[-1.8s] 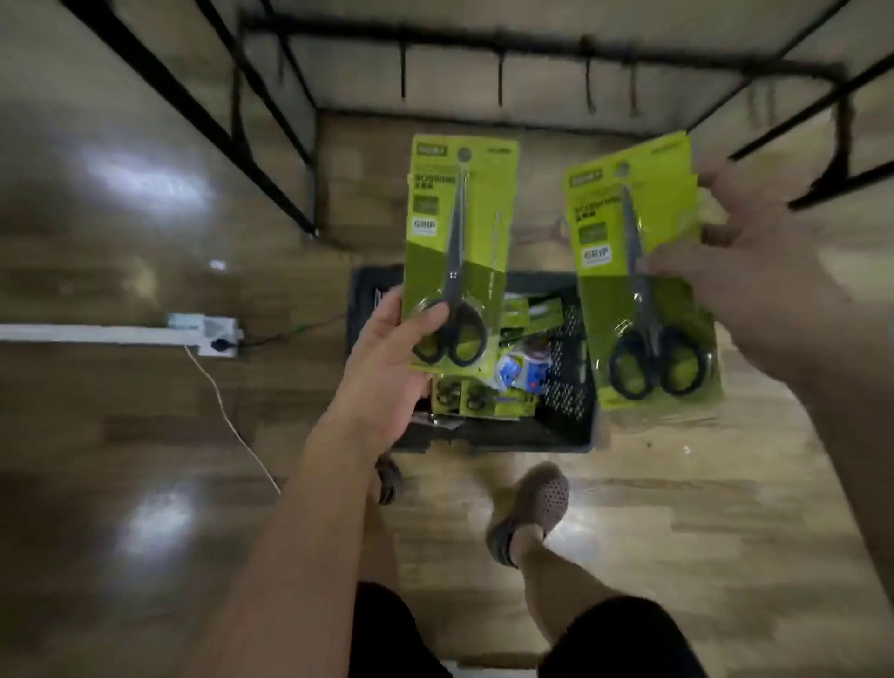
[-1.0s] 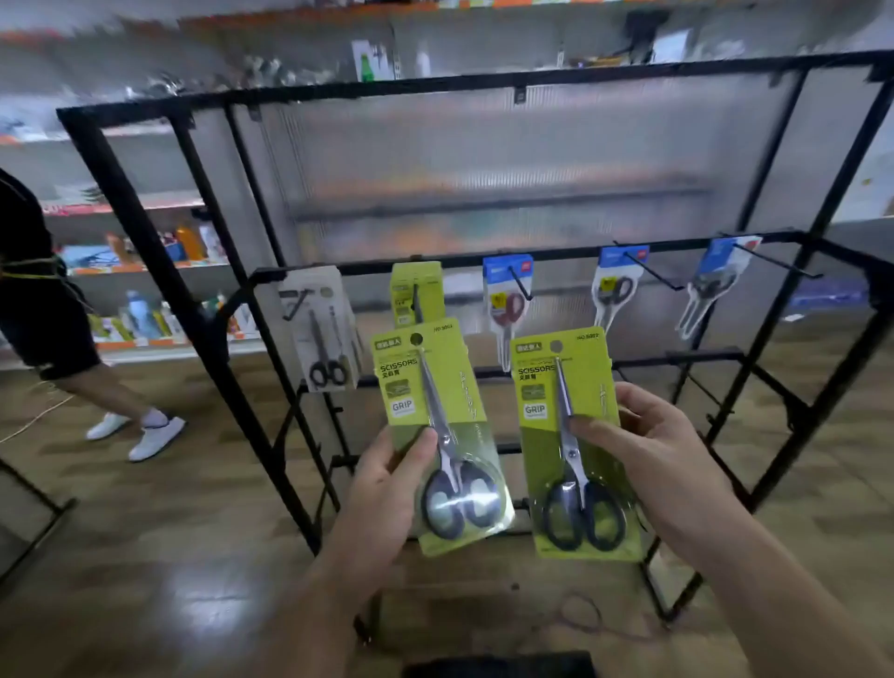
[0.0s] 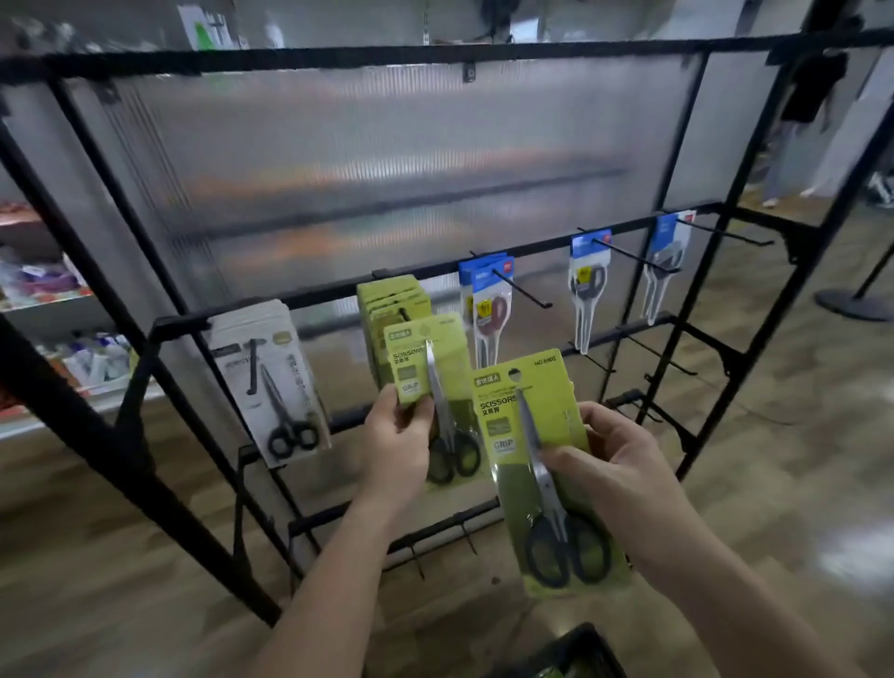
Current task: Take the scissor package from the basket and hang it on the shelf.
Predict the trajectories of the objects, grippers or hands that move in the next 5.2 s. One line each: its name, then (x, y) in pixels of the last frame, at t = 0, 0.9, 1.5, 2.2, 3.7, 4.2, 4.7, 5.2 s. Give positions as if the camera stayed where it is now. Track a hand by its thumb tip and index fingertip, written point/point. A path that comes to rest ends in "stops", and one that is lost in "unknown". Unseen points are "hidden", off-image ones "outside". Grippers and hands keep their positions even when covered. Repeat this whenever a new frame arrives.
green scissors package: (437, 400) (402, 354) (385, 330) hidden hidden hidden hidden hidden
green scissors package: (545, 475) (488, 437) (449, 416) (408, 358) (408, 358) hidden hidden hidden
left hand: (425, 394)/(433, 392) (391, 357)/(384, 368) (380, 396)/(369, 385) (377, 470)/(381, 448) (564, 649)/(542, 597) outside/(526, 673) outside outside
right hand: (541, 449)/(537, 435) (491, 398)/(480, 397) (441, 373)/(431, 378) (430, 374)/(450, 356) (619, 619)/(601, 560) outside outside outside

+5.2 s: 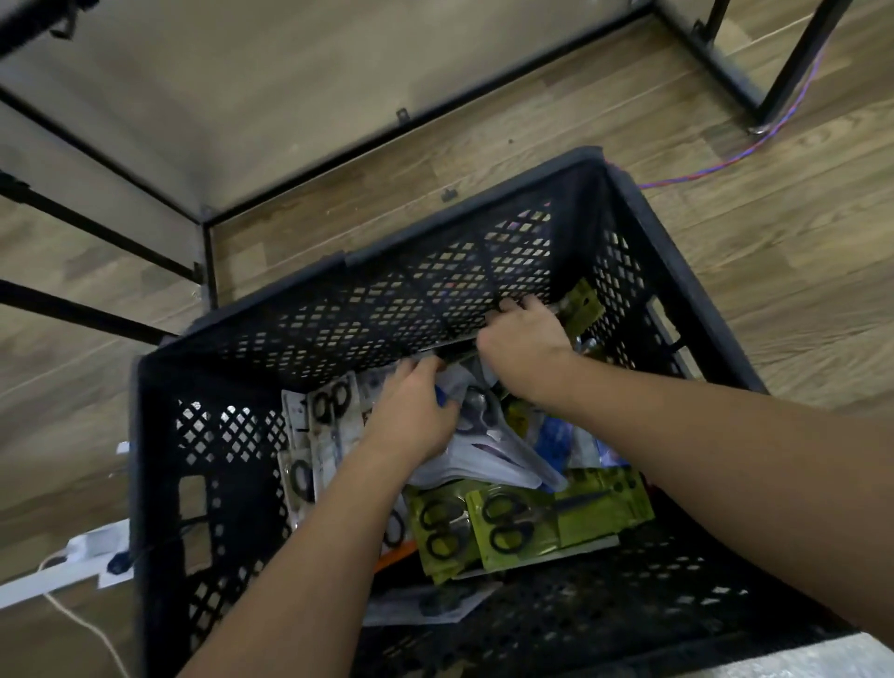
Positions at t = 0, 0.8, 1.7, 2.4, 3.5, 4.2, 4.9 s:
green scissors package: hidden hidden (408, 451) (339, 374) (279, 408) hidden hidden
green scissors package: hidden (513, 376) (498, 317) (432, 306) (452, 334) hidden hidden
left hand: (449, 398)/(440, 365) (456, 415)/(462, 366) (394, 398)/(418, 409) (287, 332)/(364, 300) (288, 381)/(314, 372) unknown
right hand: (497, 344)/(492, 336) (526, 353)/(508, 354) (451, 278)/(468, 292) (383, 222)/(360, 285) (415, 310)/(409, 310) unknown

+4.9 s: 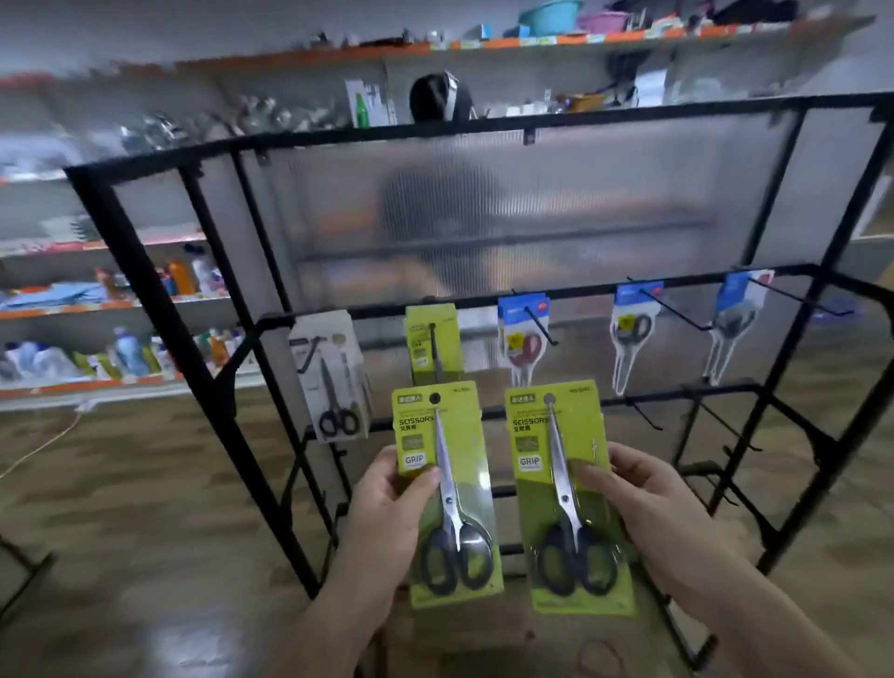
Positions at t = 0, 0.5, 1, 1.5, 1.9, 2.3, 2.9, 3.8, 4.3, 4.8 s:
green scissors package: (447, 492) (447, 427) (429, 378) (431, 345) (426, 330) hidden hidden hidden hidden hidden
green scissors package: (566, 496) (533, 481) (494, 460) (471, 436) (452, 413) (448, 370) (443, 377) stops
left hand: (435, 472)/(446, 455) (433, 407)/(441, 402) (425, 368)/(432, 378) (424, 371)/(403, 366) (393, 416)/(397, 409) (384, 429)/(390, 417) (458, 476)/(462, 441) (520, 660)/(521, 613) outside outside
right hand: (577, 464)/(555, 460) (543, 446)/(525, 448) (488, 422)/(477, 426) (466, 401)/(456, 405) (447, 388)/(442, 397) (443, 358)/(463, 364) (530, 498)/(549, 445) outside/(637, 629) outside outside

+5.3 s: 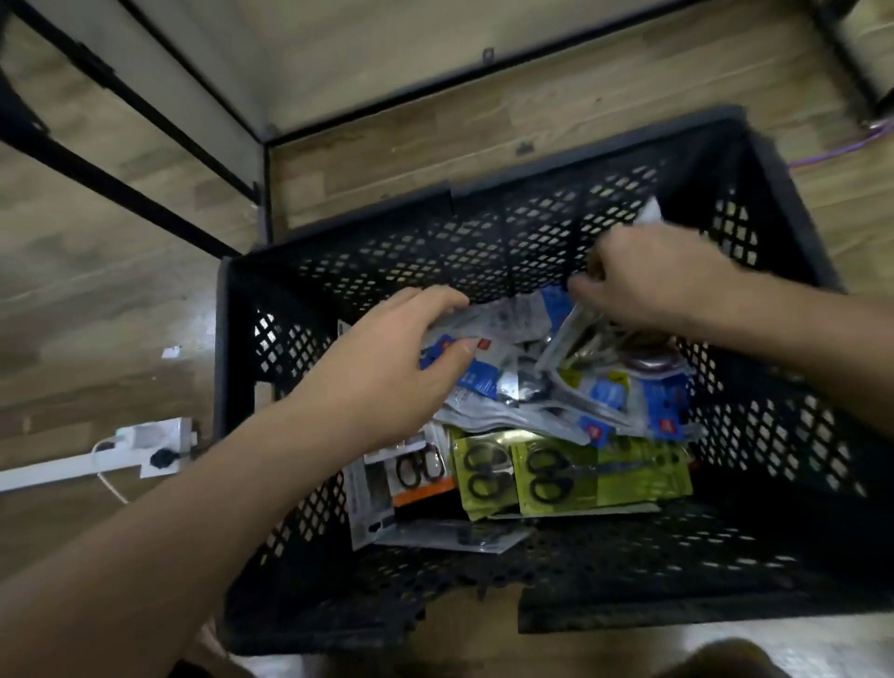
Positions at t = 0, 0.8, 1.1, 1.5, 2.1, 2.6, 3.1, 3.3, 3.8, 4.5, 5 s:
green scissors package: (601, 301) (483, 321) (486, 317) (461, 308) (388, 275) (388, 320) hidden hidden hidden hidden hidden
green scissors package: hidden hidden hidden (589, 351) (541, 272) (561, 309) hidden hidden hidden hidden hidden
left hand: (471, 336)/(470, 295) (484, 364)/(478, 335) (486, 360)/(484, 330) (469, 346)/(458, 327) (400, 339)/(399, 304) (389, 390)/(390, 350) unknown
right hand: (574, 277)/(606, 277) (587, 349)/(581, 320) (576, 360)/(586, 346) (596, 334)/(596, 324) (566, 330)/(543, 315) (540, 368)/(520, 340) unknown

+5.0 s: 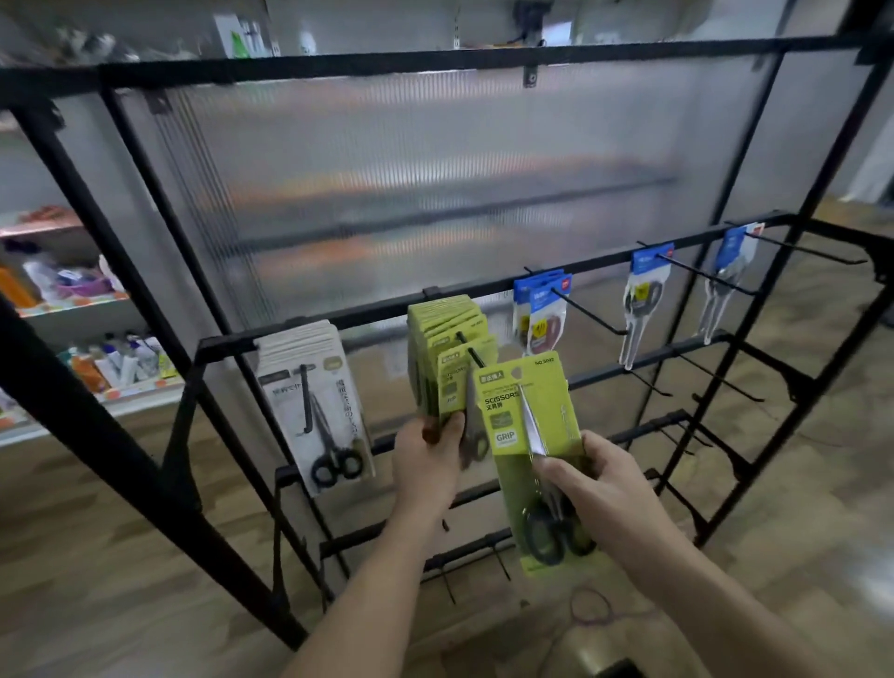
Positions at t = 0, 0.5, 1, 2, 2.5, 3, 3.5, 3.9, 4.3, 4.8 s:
green scissors package: (464, 391) (450, 367) hidden hidden hidden hidden hidden hidden hidden hidden
green scissors package: (538, 461) (514, 457) (478, 404) (450, 379) stops
left hand: (455, 413)/(456, 429) (450, 395)/(438, 393) (425, 446)/(422, 433) outside/(600, 633) outside outside outside outside outside outside
right hand: (538, 456)/(534, 447) (508, 446)/(504, 436) (480, 384)/(482, 410) outside/(771, 587) outside outside outside outside outside outside

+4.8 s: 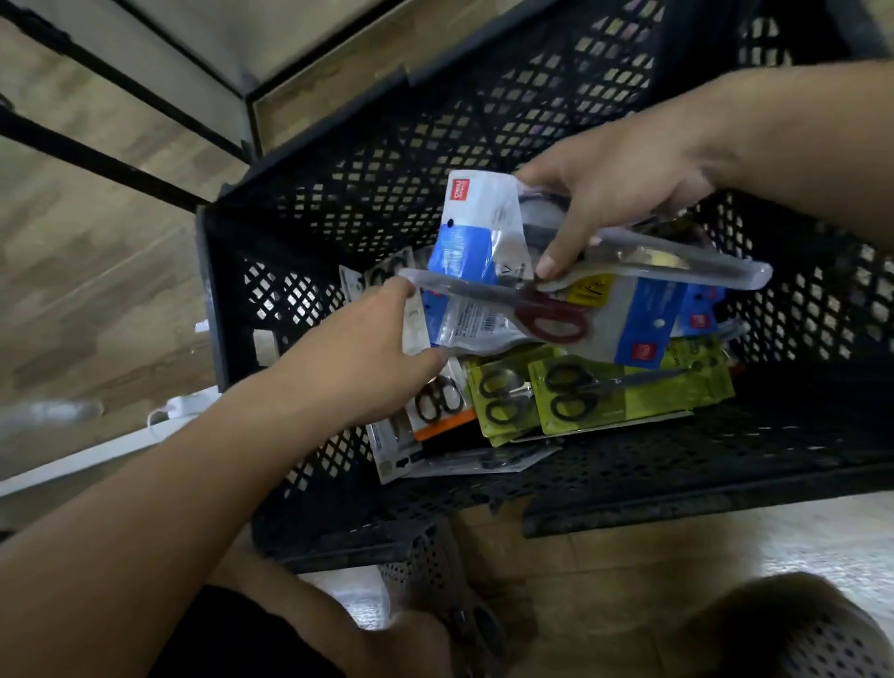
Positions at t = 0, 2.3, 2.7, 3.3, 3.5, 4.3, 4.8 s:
red scissors in blue-topped pouch: (559, 316) (613, 302) (336, 143) hidden hidden hidden hidden
left hand: (460, 342)/(430, 279) (535, 293)/(552, 279) outside/(222, 25) unknown

